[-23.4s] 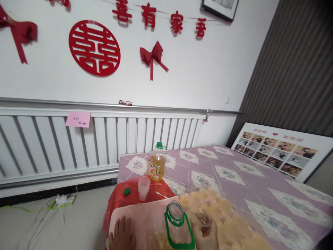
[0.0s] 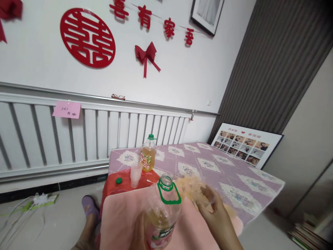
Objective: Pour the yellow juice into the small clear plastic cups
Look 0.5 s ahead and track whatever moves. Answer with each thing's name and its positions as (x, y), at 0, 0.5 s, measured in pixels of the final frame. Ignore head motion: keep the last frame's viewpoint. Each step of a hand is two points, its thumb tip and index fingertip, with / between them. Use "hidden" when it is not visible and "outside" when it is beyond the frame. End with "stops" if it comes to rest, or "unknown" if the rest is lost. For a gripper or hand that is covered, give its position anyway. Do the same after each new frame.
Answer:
small clear plastic cup of juice: (203, 197) (186, 171)
right hand: (198, 197)/(205, 185) (185, 177)/(187, 159)

